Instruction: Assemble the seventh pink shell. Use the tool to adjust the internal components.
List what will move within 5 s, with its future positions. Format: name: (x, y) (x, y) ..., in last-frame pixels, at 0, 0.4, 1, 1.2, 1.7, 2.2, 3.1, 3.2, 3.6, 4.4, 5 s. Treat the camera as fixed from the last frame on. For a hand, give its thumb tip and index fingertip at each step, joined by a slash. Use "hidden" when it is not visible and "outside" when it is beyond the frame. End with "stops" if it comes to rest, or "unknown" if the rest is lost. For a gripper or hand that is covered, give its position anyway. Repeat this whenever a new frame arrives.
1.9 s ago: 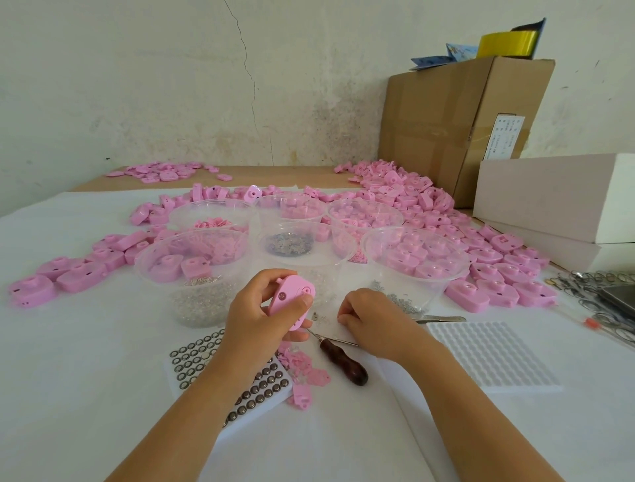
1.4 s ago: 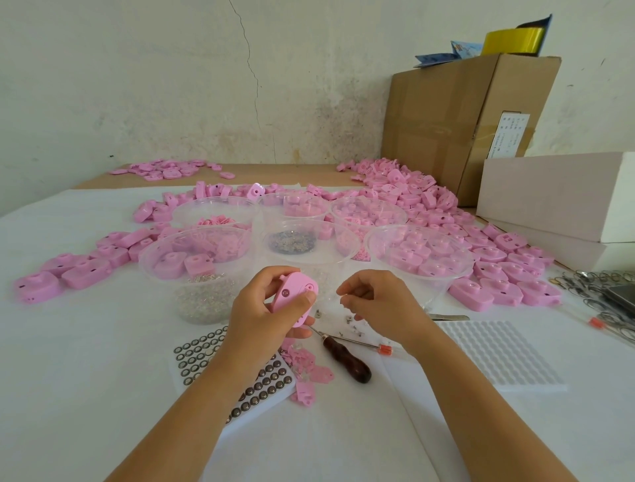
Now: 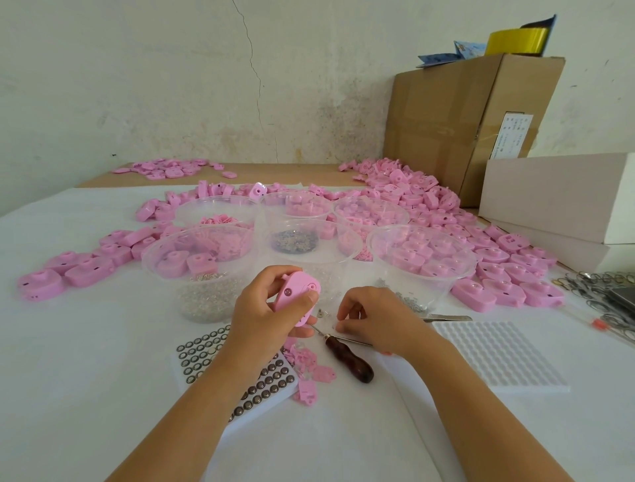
pink plastic toy shell: (297, 297) (296, 297) (299, 296) (300, 296) (302, 299) (279, 287) (272, 286) stops
clear-handled screwdriver with orange collar: (383, 351) (383, 351) (383, 351) (383, 351) (383, 351) (383, 351) (359, 263) (357, 266) (355, 270) (351, 266) (355, 263)
tiny metal screw: hidden hidden (320, 292) (320, 292) (325, 293) hidden hidden hidden hidden hidden (289, 269)
left hand: (314, 294)/(306, 272) (313, 294)/(305, 272) (322, 300)/(312, 274) (322, 302)/(314, 274) (326, 307)/(320, 278) (298, 277)/(289, 263) (293, 276)/(283, 270) (293, 278)/(285, 271) (294, 280)/(287, 272) (292, 277)/(285, 271) (294, 278)/(281, 266)
right hand: (333, 322)/(336, 319) (335, 312)/(338, 316) (314, 293)/(320, 274) (315, 295)/(325, 275) (315, 302)/(330, 292) (368, 347)/(373, 327) (361, 265)/(361, 264) (357, 268)/(357, 268) (356, 272)/(356, 272) (355, 272)/(351, 266) (356, 267)/(357, 265)

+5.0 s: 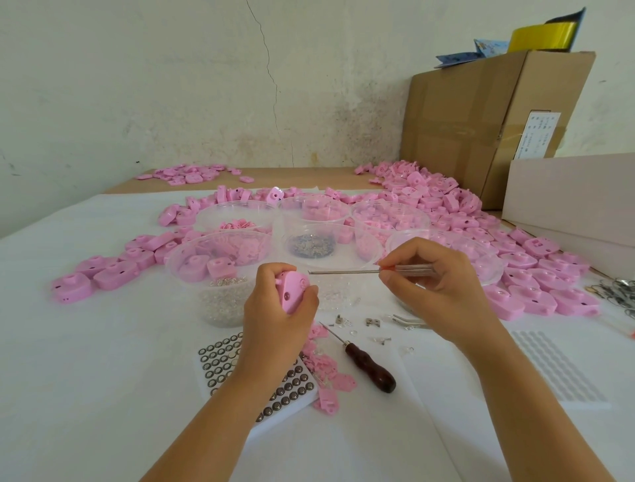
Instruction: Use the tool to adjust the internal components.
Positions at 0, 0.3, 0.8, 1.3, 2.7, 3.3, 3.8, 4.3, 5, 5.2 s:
pink plastic toy shell: (292, 291) (291, 289) (294, 290) (293, 291) (289, 294) (290, 292) (294, 294) (286, 292) (313, 297) (314, 298)
clear-handled screwdriver with orange collar: (381, 271) (379, 272) (381, 274) (379, 276) (388, 259) (357, 286) (338, 285) (319, 288) (375, 251) (375, 251)
tiny metal screw: (309, 274) (309, 272) (307, 279) hidden hidden hidden hidden hidden (332, 286) (332, 288)
left hand: (313, 283)/(300, 272) (317, 284)/(302, 272) (322, 287)/(306, 272) (317, 282)/(309, 273) (307, 277)/(308, 254) (304, 275)/(304, 273) (305, 275)/(307, 273) (290, 276)/(295, 270) (336, 293)/(323, 270) (337, 294)/(323, 275)
right hand: (378, 273)/(378, 271) (377, 267)/(378, 274) (377, 264)/(378, 275) (375, 266)/(376, 277) (381, 254)/(376, 249) (339, 315)/(331, 310) (336, 312)/(317, 309) (335, 309)/(303, 304) (332, 285)/(344, 266) (331, 287)/(343, 266)

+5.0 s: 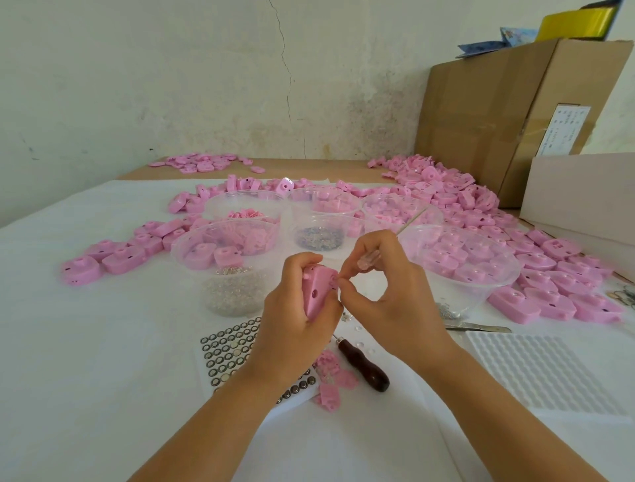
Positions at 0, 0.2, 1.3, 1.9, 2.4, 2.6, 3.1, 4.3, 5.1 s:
pink plastic toy shell: (319, 290) (319, 291) (297, 280) (290, 279) (292, 281) (294, 281) (294, 281) (305, 282) (308, 285)
clear-handled screwdriver with orange collar: (385, 244) (385, 245) (398, 235) (395, 243) (388, 247) (388, 247) (381, 253) (396, 242) (389, 251)
tiny metal screw: (338, 279) (338, 281) hidden hidden (309, 271) (310, 272) hidden (326, 254) (319, 266)
left hand: (342, 287)/(330, 263) (343, 288)/(330, 267) (322, 275)/(320, 258) (313, 274)/(308, 260) (317, 273)/(310, 261) (319, 274)/(312, 261) (318, 272)/(311, 262) (326, 277)/(320, 261) (324, 275)/(325, 265)
right hand: (338, 279)/(351, 259) (337, 281)/(350, 260) (387, 228)/(371, 202) (407, 222)/(384, 237) (394, 223)/(376, 240) (397, 226)/(375, 242) (387, 237)/(368, 248) (405, 220)/(393, 241) (395, 227)/(386, 248)

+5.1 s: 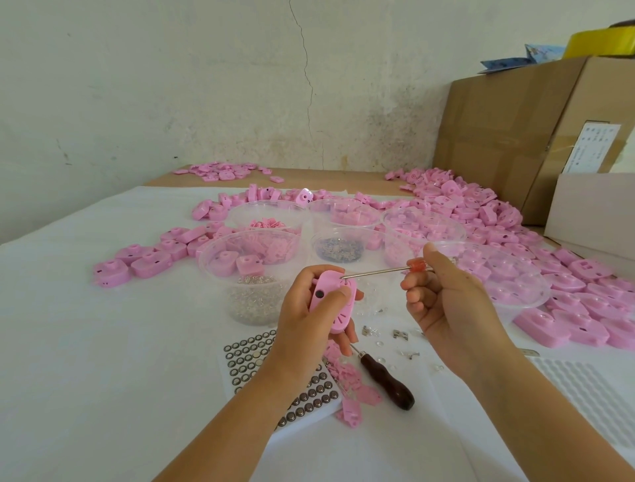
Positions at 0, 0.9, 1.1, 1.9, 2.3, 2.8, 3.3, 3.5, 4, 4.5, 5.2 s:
pink plastic toy shell: (332, 298) (329, 299) (329, 299) (326, 294) (328, 295) (330, 297) (326, 294) (325, 295) (325, 296) (310, 289) (306, 286)
clear-handled screwdriver with orange collar: (415, 267) (411, 270) (413, 268) (424, 265) (426, 264) (424, 266) (417, 270) (416, 271) (415, 273) (399, 283) (394, 283)
left hand: (349, 288)/(350, 279) (347, 290)/(350, 279) (345, 293)/(351, 282) (349, 289)/(347, 277) (350, 290)/(348, 277) (352, 291)/(351, 278) (346, 288)/(344, 276) (345, 290)/(346, 282) (343, 293)/(345, 282) (326, 283)/(323, 273) (321, 280)/(312, 263)
right hand: (421, 243)/(412, 264) (417, 246)/(409, 268) (421, 244)/(411, 264) (434, 259)/(419, 262) (435, 259)/(421, 262) (429, 256)/(418, 266) (418, 257)/(412, 267) (418, 258)/(412, 269) (417, 260)/(410, 274) (401, 264)/(403, 296) (401, 262)/(400, 295)

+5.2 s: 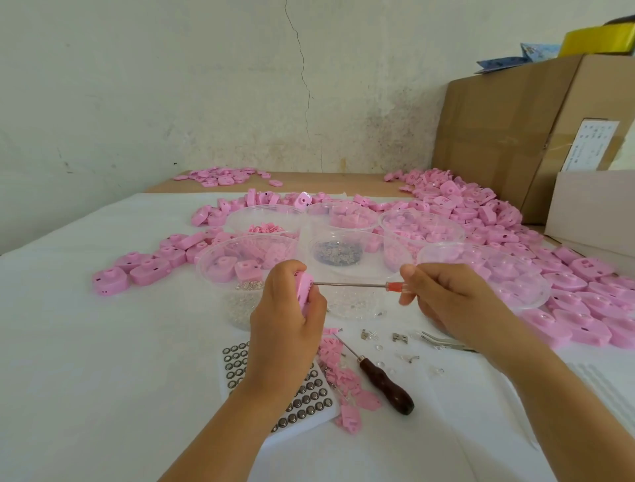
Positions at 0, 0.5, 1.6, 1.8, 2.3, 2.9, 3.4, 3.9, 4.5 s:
pink plastic toy shell: (303, 291) (297, 291) (279, 281) (290, 285) (301, 289) (298, 287) (293, 288) (306, 296) (316, 301)
clear-handled screwdriver with orange collar: (391, 286) (384, 287) (372, 303) (359, 309) (367, 315) (355, 321) (346, 324) (356, 328) (365, 326)
left hand: (318, 285)/(309, 267) (315, 287)/(303, 267) (294, 274)/(281, 256) (301, 278)/(292, 259) (315, 281)/(308, 259) (320, 277)/(309, 261) (318, 276)/(305, 264) (333, 284)/(322, 271) (334, 293)/(329, 276)
right hand: (397, 266)/(398, 298) (389, 282)/(388, 290) (367, 289)/(348, 310) (357, 304)/(350, 334) (355, 297)/(376, 338) (339, 303)/(367, 347) (332, 318)/(352, 352) (339, 313)/(385, 355) (346, 313)/(396, 352)

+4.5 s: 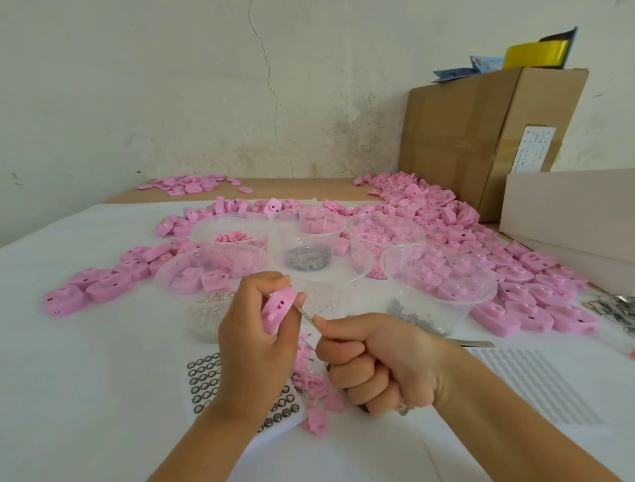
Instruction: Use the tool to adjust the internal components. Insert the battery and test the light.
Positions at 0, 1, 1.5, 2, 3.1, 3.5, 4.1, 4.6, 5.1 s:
pink plastic toy shell: (278, 308) (279, 304) (297, 332) (290, 347) (293, 325) (286, 352) (306, 325) (313, 324) (316, 298)
clear-handled screwdriver with orange collar: (324, 330) hidden hidden hidden (333, 356) stops
left hand: (297, 299)/(289, 284) (273, 259)/(282, 287) (292, 270)/(310, 320) (292, 271)/(288, 332) (265, 254)/(296, 306) (266, 248)/(281, 309) (304, 279)/(309, 305) (303, 293)/(320, 298) (313, 270)/(313, 284)
right hand: (307, 318)/(354, 353) (323, 308)/(350, 336) (294, 345)/(333, 350) (286, 359)/(324, 373) (290, 331)/(331, 344) (280, 360)/(328, 373) (290, 343)/(319, 342) (323, 330)/(322, 314) (313, 318)/(317, 282)

